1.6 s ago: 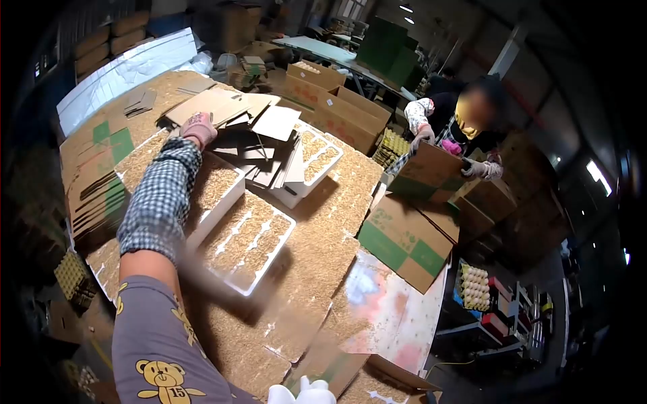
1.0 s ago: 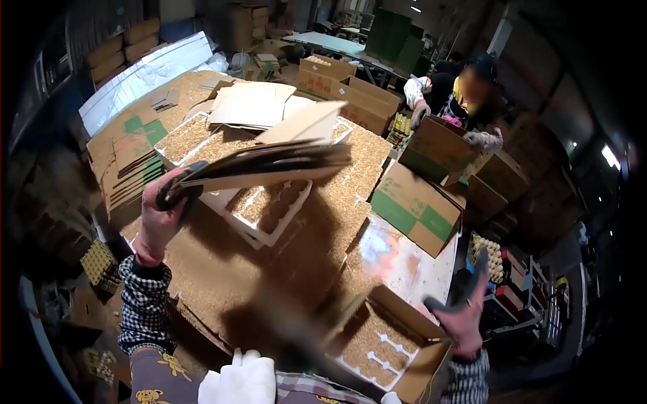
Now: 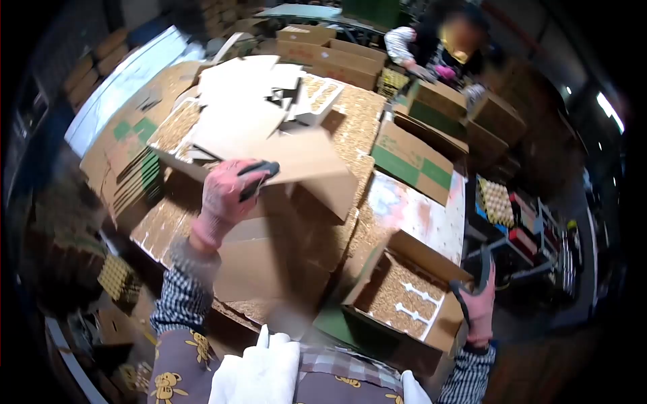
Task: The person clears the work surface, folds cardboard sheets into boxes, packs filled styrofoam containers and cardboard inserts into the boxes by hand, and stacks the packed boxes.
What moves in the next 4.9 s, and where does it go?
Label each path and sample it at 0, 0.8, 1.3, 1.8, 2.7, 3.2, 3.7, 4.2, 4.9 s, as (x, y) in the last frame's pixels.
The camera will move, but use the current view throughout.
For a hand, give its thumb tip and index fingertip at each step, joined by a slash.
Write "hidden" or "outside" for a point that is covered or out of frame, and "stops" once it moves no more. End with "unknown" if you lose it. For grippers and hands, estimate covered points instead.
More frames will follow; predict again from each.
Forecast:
green and brown cardboard box: (399, 303) (393, 290) (395, 289) (394, 290) (418, 236) (452, 239) stops
green and brown cardboard box: hidden hidden hidden hidden (367, 318) (367, 318) (436, 338) (425, 314) (406, 281)
brown cardboard insert sheet: (303, 167) (418, 279) (412, 296) (403, 296) (417, 238) (455, 242) stops
left hand: (255, 188)/(266, 171) (413, 309)/(416, 300) (404, 322)/(425, 296) (397, 325)/(404, 285) (394, 218)/(393, 209) (405, 246)/(401, 233) (415, 323)/(434, 305) (370, 341)/(410, 325) (428, 340)/(446, 335)
right hand: (453, 285)/(483, 251) (440, 310)/(450, 300) (446, 307)/(446, 304) (444, 304)/(447, 304) (457, 294)/(457, 283) (439, 323)/(465, 311) (509, 315)/(516, 302) (471, 313)/(500, 301) (430, 344)/(452, 324)

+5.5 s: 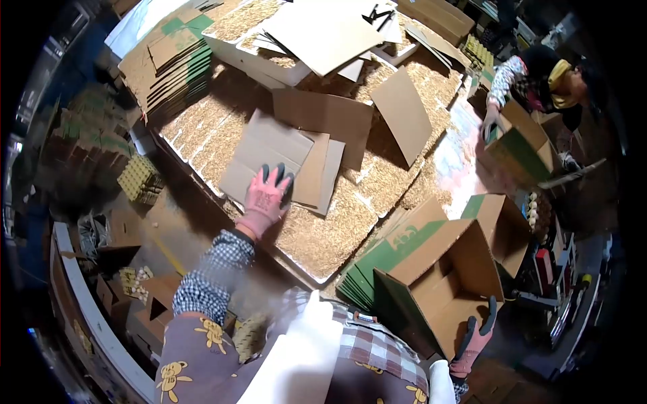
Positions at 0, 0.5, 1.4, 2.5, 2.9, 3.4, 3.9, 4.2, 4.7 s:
green and brown cardboard box: (442, 288) (437, 285) (453, 295) (445, 278) (458, 290) (456, 282) (506, 219) (512, 229) (519, 228)
green and brown cardboard box: (399, 242) (399, 242) (399, 242) (399, 242) (399, 242) (399, 242) (399, 242) (399, 242) (442, 293)
filled white styrofoam container: (323, 227) (323, 227) (301, 236) (436, 275) hidden hidden hidden hidden hidden
grey-brown cardboard insert sheet: (323, 121) (323, 121) (323, 121) (338, 136) (451, 277) (456, 283) (502, 224) (517, 235) (518, 229)
grey cardboard insert sheet: (265, 160) (198, 142) stops
brown cardboard insert sheet: (309, 170) (267, 131) (244, 126) stops
grey cardboard insert sheet: (330, 177) (302, 188) (248, 169) stops
left hand: (285, 203)/(284, 176) (290, 189)/(284, 146) (247, 255)/(257, 237) (336, 132)/(353, 109) (420, 311)/(441, 306) (457, 236)/(457, 214) (455, 180)/(455, 186) (503, 212)/(496, 203) (439, 298)/(463, 271)
right hand: (475, 318)/(493, 299) (472, 316)/(490, 299) (486, 320)/(499, 297) (464, 308)/(479, 287) (485, 309)/(502, 292) (453, 297)/(466, 287) (522, 277)/(532, 273) (486, 269)/(494, 264) (483, 330)/(491, 325)

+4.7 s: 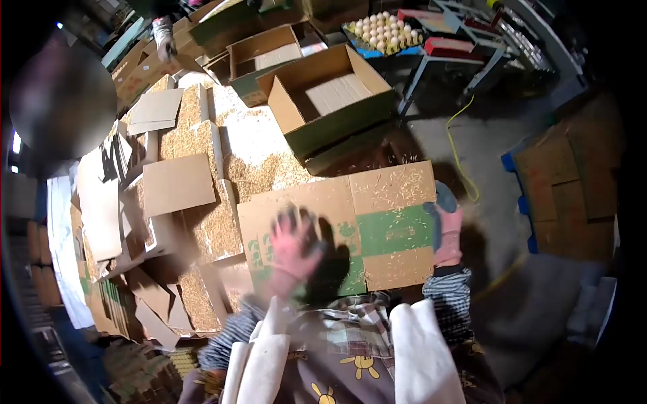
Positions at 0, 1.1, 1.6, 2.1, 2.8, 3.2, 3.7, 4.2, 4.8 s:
green and brown cardboard box: (342, 232) (247, 345) (228, 314) (272, 260) (270, 275) (298, 300) (238, 267) (257, 262) (271, 254)
filled white styrofoam container: (217, 227) (217, 227) (217, 227) (217, 227) (184, 254) (242, 248) (287, 244) hidden hidden
brown cardboard insert sheet: (178, 185) (178, 185) (178, 185) (178, 185) (178, 185) (178, 185) (199, 183) (286, 246) (283, 238)
left hand: (324, 252)/(310, 211) (268, 322)/(285, 296) (235, 269)/(220, 235) (197, 276)/(197, 270) (179, 304)/(166, 288) (189, 281)/(183, 243) (202, 215)/(189, 191) (262, 303)/(264, 290) (249, 242)/(248, 232)
right hand: (425, 204)/(433, 185) (356, 198)/(369, 157) (349, 295)/(374, 239) (392, 249)/(386, 207) (381, 243)/(369, 207) (365, 245)/(361, 206) (354, 247)/(348, 202) (370, 230)/(369, 207) (322, 235)/(337, 198)

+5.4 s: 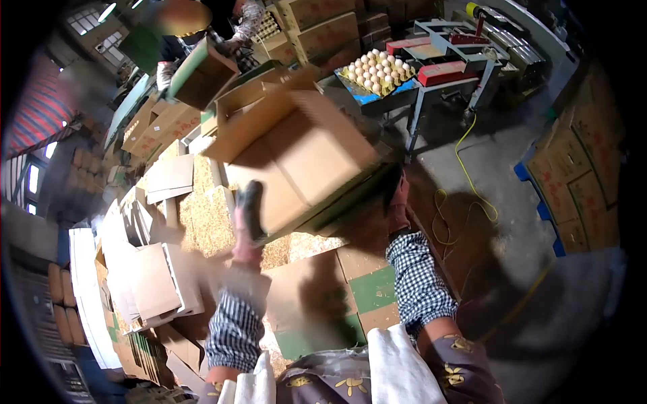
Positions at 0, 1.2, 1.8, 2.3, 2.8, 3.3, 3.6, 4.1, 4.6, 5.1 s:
green and brown cardboard box: (298, 162) (324, 157) (318, 163) (317, 153) stops
green and brown cardboard box: (329, 298) (329, 298) (329, 298) (324, 286) (207, 368) (151, 401) (149, 392) (149, 389) (122, 400) (112, 369)
brown cardboard insert sheet: (298, 167) (328, 149) (327, 151) (326, 146) (326, 146) hidden hidden hidden hidden hidden
small bunch of cardboard sheets: (152, 281) (152, 281) (152, 281) (152, 281) (152, 281) (152, 281) (152, 281) (152, 281) (152, 281) (123, 237)
left hand: (252, 192)/(251, 180) (269, 188)/(265, 176) (301, 224)/(296, 211) (268, 296)/(242, 280) (257, 350)/(237, 327) (177, 356)/(180, 340) (214, 360)/(214, 347) (211, 345)/(202, 329) (231, 394)/(229, 388) (194, 359)/(181, 341)
right hand: (395, 171)/(392, 163) (383, 178)/(376, 166) (382, 177)/(378, 168) (421, 251)/(404, 245) (334, 296)/(342, 278) (242, 312)/(245, 281) (209, 322)/(194, 296) (255, 381)/(231, 346) (233, 355)/(224, 327) (146, 272)/(142, 256)

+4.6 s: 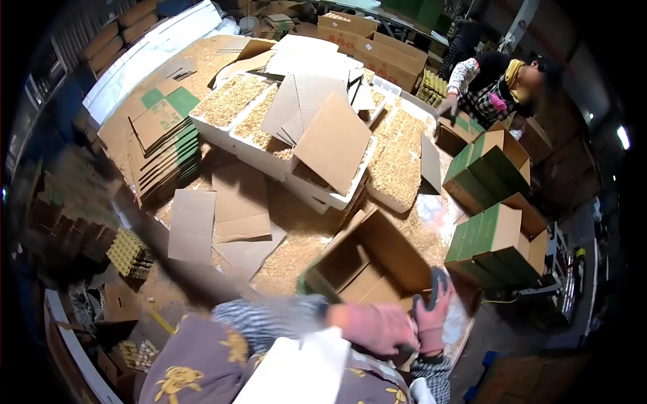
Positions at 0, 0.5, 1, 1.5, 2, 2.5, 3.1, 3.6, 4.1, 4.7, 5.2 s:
green and brown cardboard box: (369, 278) (343, 233) (371, 255) (390, 292) (360, 299) (401, 280) (394, 310) (413, 277) (428, 263) (530, 227) (531, 229)
green and brown cardboard box: hidden hidden hidden hidden hidden (346, 295) (346, 295) (346, 295) (346, 295) (346, 295) (363, 293)
filled white styrofoam container: (323, 192) (323, 192) (335, 189) (441, 206) (402, 249) (405, 270) hidden hidden hidden hidden hidden
grey cardboard insert sheet: (192, 226) (192, 226) (192, 226) (192, 226) (192, 226) (194, 221) (417, 258) (410, 275) (422, 256) (541, 231) hidden
small bunch of cardboard sheets: (321, 131) (341, 78) (398, 176) stops
left hand: (394, 338)/(408, 330) (325, 259)/(325, 226) (330, 257)/(327, 226) (365, 229)/(363, 209) (349, 230)/(349, 204) (235, 233)/(210, 211) (374, 296)/(387, 285) (400, 279)/(415, 268) (384, 233)/(384, 227) (529, 214)/(524, 218) (400, 305)/(413, 276)
right hand: (421, 300)/(443, 275) (345, 131)/(352, 116) (374, 195)/(369, 181) (489, 241)/(477, 230) (457, 267)/(448, 258) (441, 297)/(445, 281) (446, 296)/(448, 286) (465, 295)/(463, 280) (459, 284)/(466, 264) (520, 283)/(521, 272) (448, 320)/(456, 314)

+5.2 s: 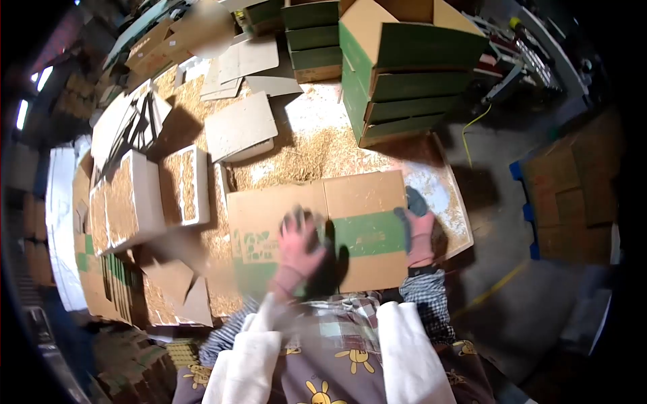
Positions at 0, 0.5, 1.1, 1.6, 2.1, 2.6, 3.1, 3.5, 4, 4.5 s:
green and brown cardboard box: (318, 234) (323, 230) (311, 239) (317, 213) (289, 193) (309, 228) (296, 229) (338, 220) (336, 228) (315, 220)
filled white styrofoam container: (126, 200) (126, 200) (126, 200) (126, 200) (126, 200) (126, 200) (152, 186) (167, 183) (250, 234) (267, 245)
brown cardboard insert sheet: (172, 278) (172, 278) (172, 278) (172, 278) (172, 278) (172, 278) (172, 278) (172, 278) (172, 278) (143, 297)
left hand: (317, 244)/(301, 208) (230, 293)/(240, 261) (235, 297)/(255, 276) (246, 289)/(225, 246) (198, 278)/(185, 254) (216, 269)/(208, 249) (214, 264)/(206, 245) (219, 248)/(218, 232) (198, 246)/(190, 234) (152, 300)/(146, 299)
right hand: (400, 206)/(406, 192) (392, 194)/(409, 134) (331, 178)/(341, 134) (288, 204)/(273, 167) (322, 291)/(340, 241) (187, 214)/(185, 163) (172, 176)/(161, 162) (186, 140)/(188, 147) (289, 206)/(301, 178) (302, 210)/(296, 183)

